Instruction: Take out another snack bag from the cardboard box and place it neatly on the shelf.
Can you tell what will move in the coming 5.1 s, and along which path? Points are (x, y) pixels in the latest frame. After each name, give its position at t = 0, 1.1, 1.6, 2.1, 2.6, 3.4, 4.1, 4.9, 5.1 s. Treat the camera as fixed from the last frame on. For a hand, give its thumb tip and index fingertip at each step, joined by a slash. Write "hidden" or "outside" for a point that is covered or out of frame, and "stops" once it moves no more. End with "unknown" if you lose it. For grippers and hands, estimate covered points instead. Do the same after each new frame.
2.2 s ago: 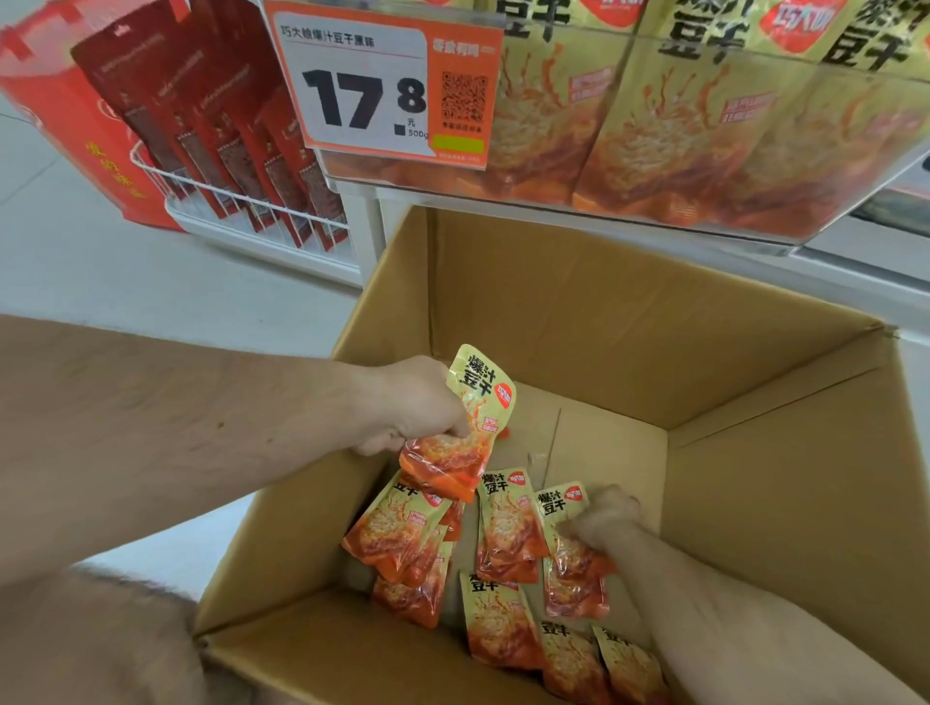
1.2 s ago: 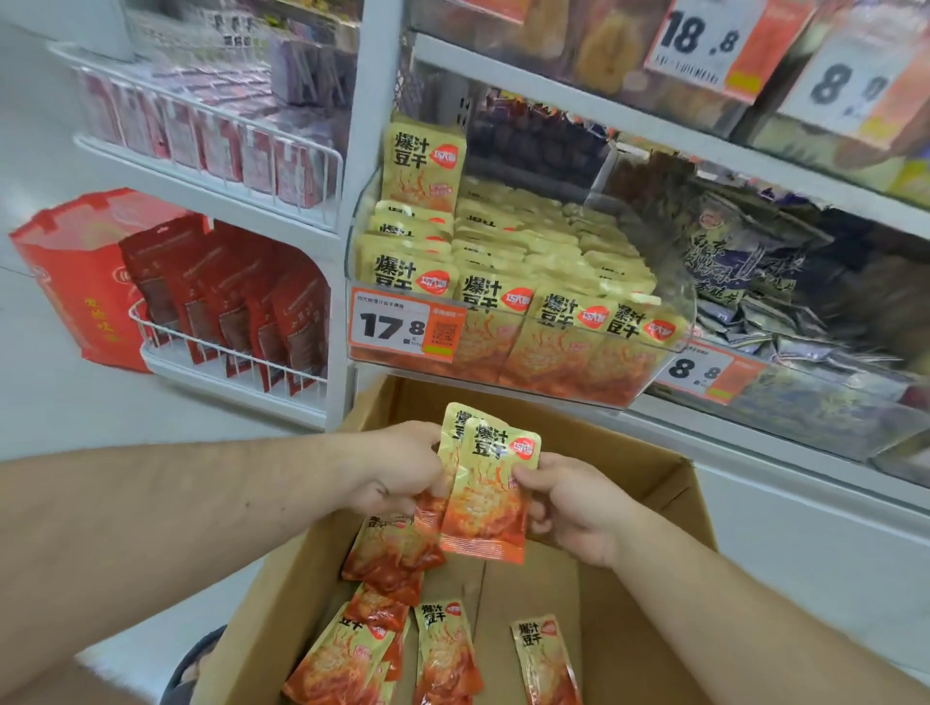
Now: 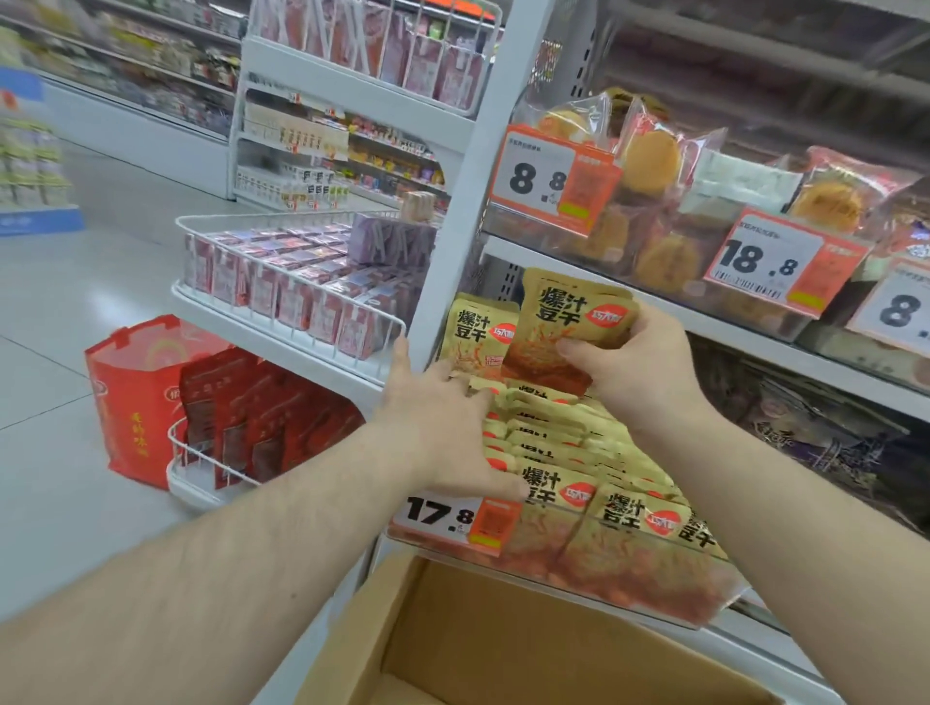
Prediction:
yellow-orange tofu snack bag: (567, 331) (472, 341) (477, 351) stops
left hand: (536, 481)/(489, 383) (525, 472)/(468, 421) (527, 469)/(479, 403) (548, 568)/(528, 573) outside outside outside outside/(548, 621) (517, 655)/(553, 570)
right hand: (549, 345)/(566, 315) (466, 359)/(474, 333) (464, 372)/(479, 362) (560, 499)/(572, 516) outside outside outside (509, 660)/(573, 614) (540, 621)/(557, 579)

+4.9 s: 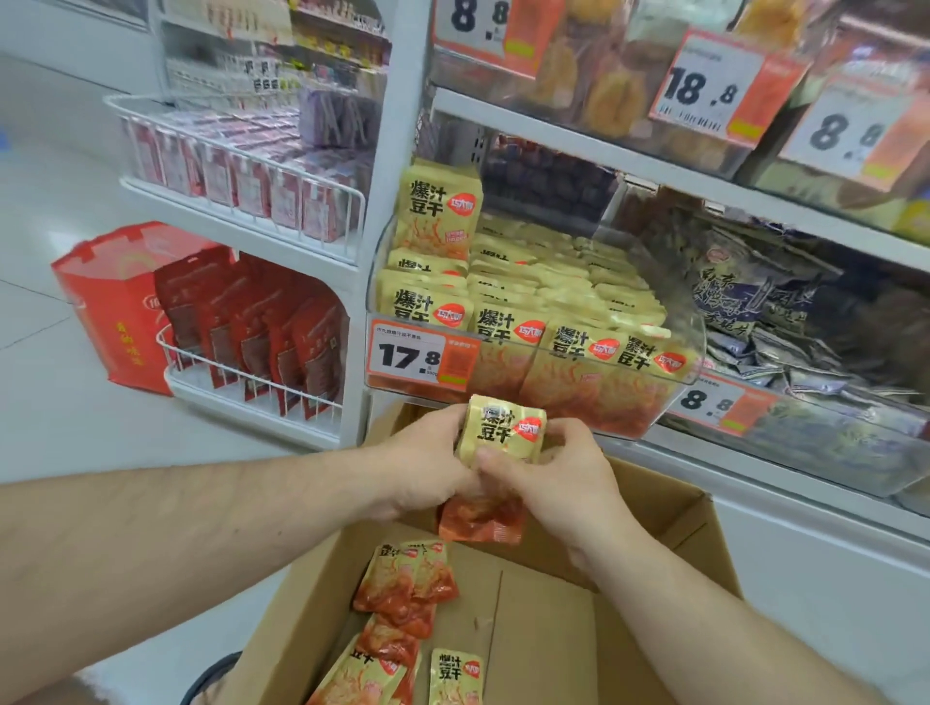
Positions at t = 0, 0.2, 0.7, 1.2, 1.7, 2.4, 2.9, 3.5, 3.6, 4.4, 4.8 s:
yellow-orange tofu snack bag: (494, 468) (493, 424) (500, 315) (519, 177) (466, 183) (434, 216) stops
yellow-orange tofu snack bag: (455, 685) (455, 685) (455, 685) (455, 685) (455, 685) (455, 685) (455, 685) (455, 685) (455, 685) (474, 653) (416, 591)
left hand: (495, 495)/(506, 431) (477, 449)/(507, 388) (501, 338)/(503, 275) (466, 332)/(440, 245) (459, 342)/(428, 282) (461, 338)/(437, 267) (464, 333)/(439, 256) (447, 518)/(460, 506) (449, 541)/(460, 538) (464, 587)/(449, 586) (428, 580)/(423, 566)
right hand: (470, 451)/(527, 426) (493, 420)/(510, 395) (503, 326)/(493, 317) (507, 205)/(519, 179) (461, 204)/(461, 175) (422, 236)/(435, 234) (419, 242)/(442, 249) (487, 471)/(487, 485) (481, 554)/(478, 566) (446, 643)/(459, 655) (442, 601)/(444, 623)

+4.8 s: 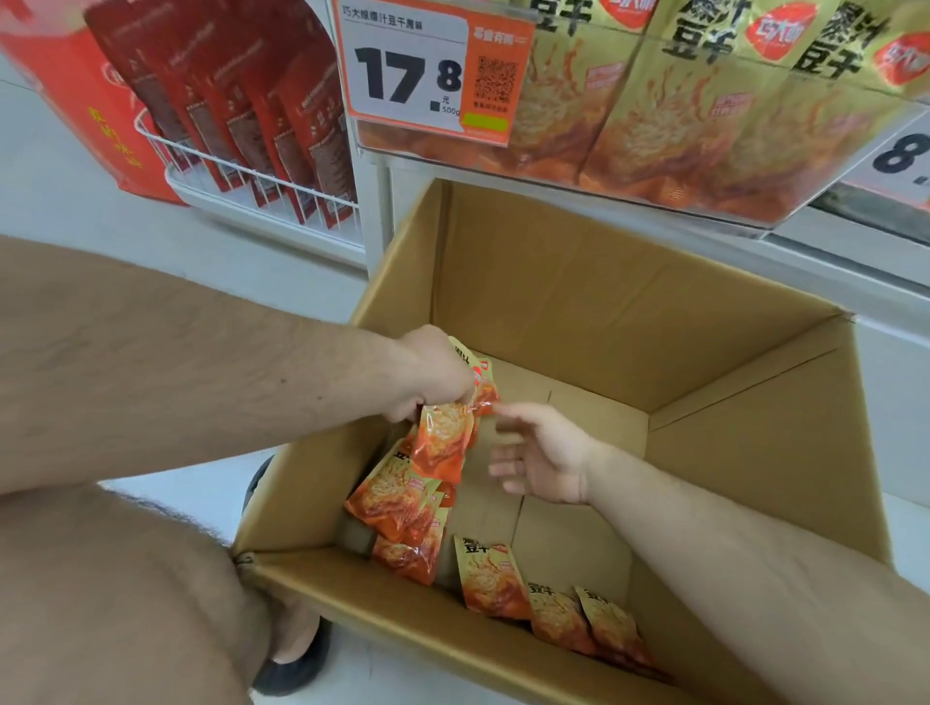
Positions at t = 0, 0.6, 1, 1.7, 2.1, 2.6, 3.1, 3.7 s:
yellow-orange tofu snack bag: (449, 411) (454, 371) (468, 277) hidden hidden hidden hidden hidden
yellow-orange tofu snack bag: (491, 580) (523, 502) (563, 307) outside outside hidden outside outside
left hand: (464, 401)/(456, 387) (457, 364)/(465, 343) (479, 277)/(507, 246) (490, 111)/(544, 3) outside (431, 104)/outside (428, 102)/outside (461, 16)/outside
right hand: (480, 421)/(484, 439) (515, 487)/(523, 488) (562, 294)/(554, 273) (519, 105)/(529, 62) outside outside outside outside

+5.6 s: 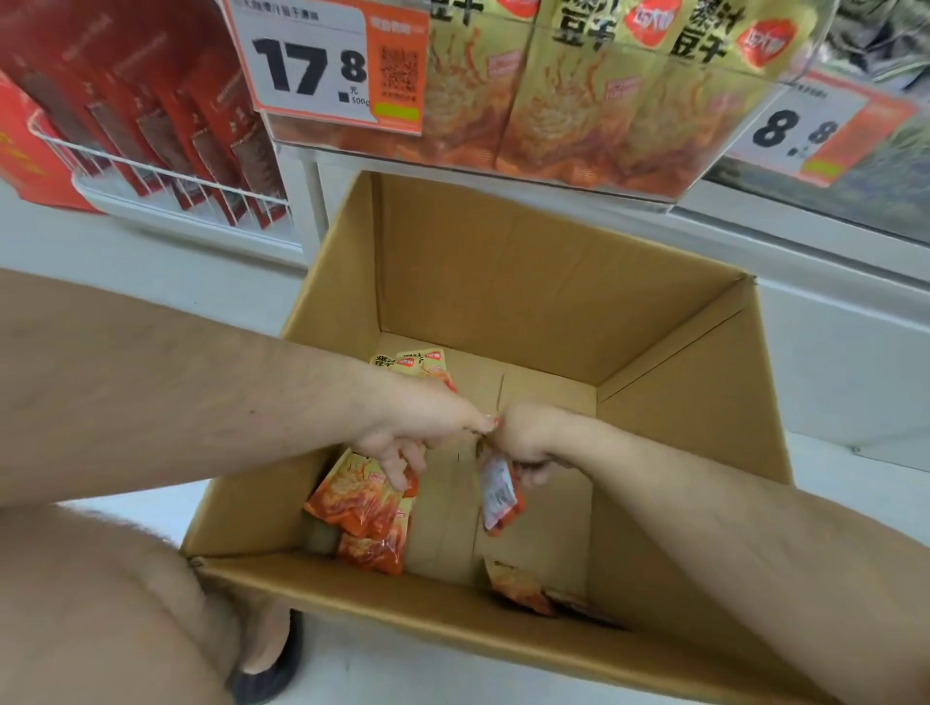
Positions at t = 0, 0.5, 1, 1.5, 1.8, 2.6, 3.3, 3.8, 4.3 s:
yellow-orange tofu snack bag: (500, 487) (458, 452) (413, 415) (493, 318) hidden hidden hidden hidden hidden
yellow-orange tofu snack bag: (519, 586) (519, 586) (513, 544) (555, 319) (620, 178) (732, 3) hidden outside outside
right hand: (498, 445)/(505, 479) (472, 454)/(468, 475) (505, 512)/(499, 523) (522, 231)/(507, 274) (541, 184)/(616, 182) (620, 112)/(606, 79) outside outside outside

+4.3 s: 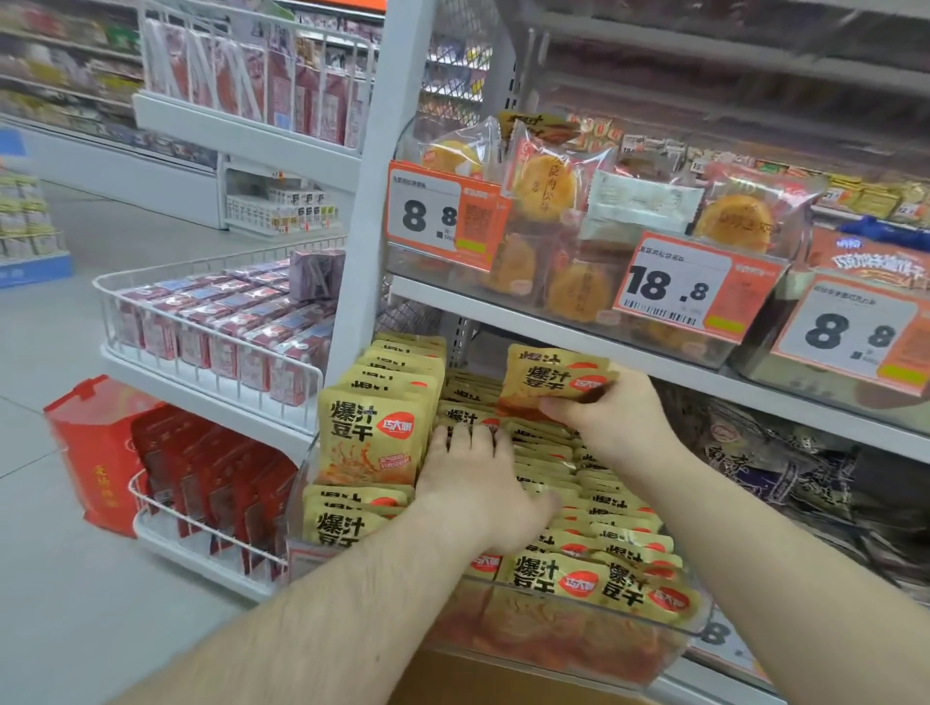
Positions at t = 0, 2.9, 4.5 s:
left hand: (553, 486)/(498, 417) outside outside
right hand: (534, 402)/(544, 383) outside outside

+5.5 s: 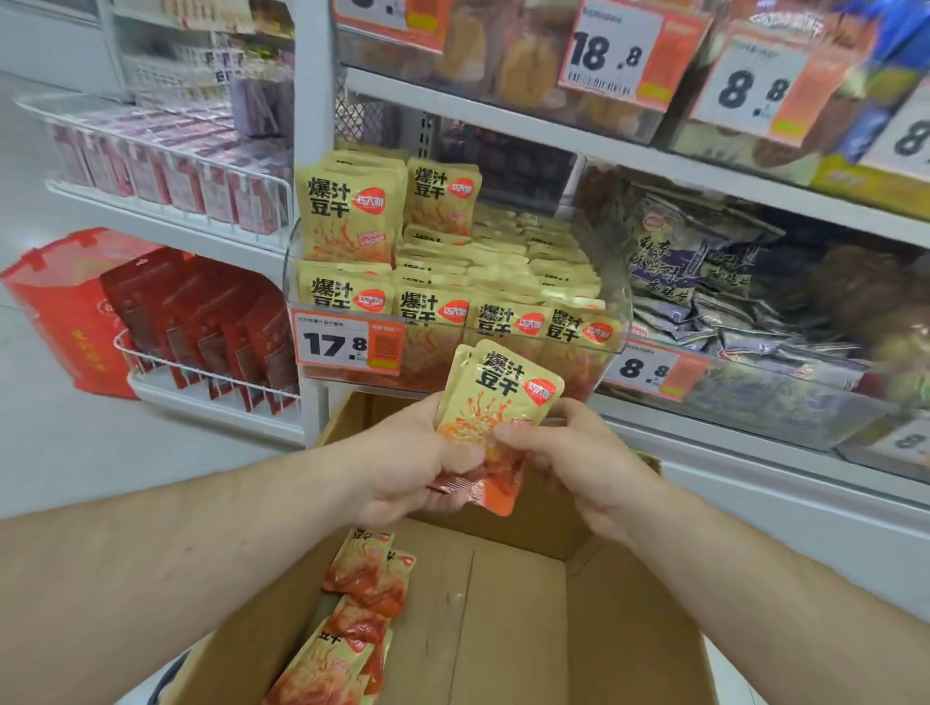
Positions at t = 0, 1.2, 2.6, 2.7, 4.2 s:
yellow-orange tofu snack bag: (496, 426) (589, 204) (452, 197) (452, 198) (457, 214)
left hand: (486, 453)/(497, 409) (511, 323)/(481, 234) (485, 349)/(477, 251) stops
right hand: (490, 430)/(510, 412) (577, 221)/(583, 200) (444, 206)/(440, 183) (443, 205)/(441, 183) (451, 227)/(458, 214)

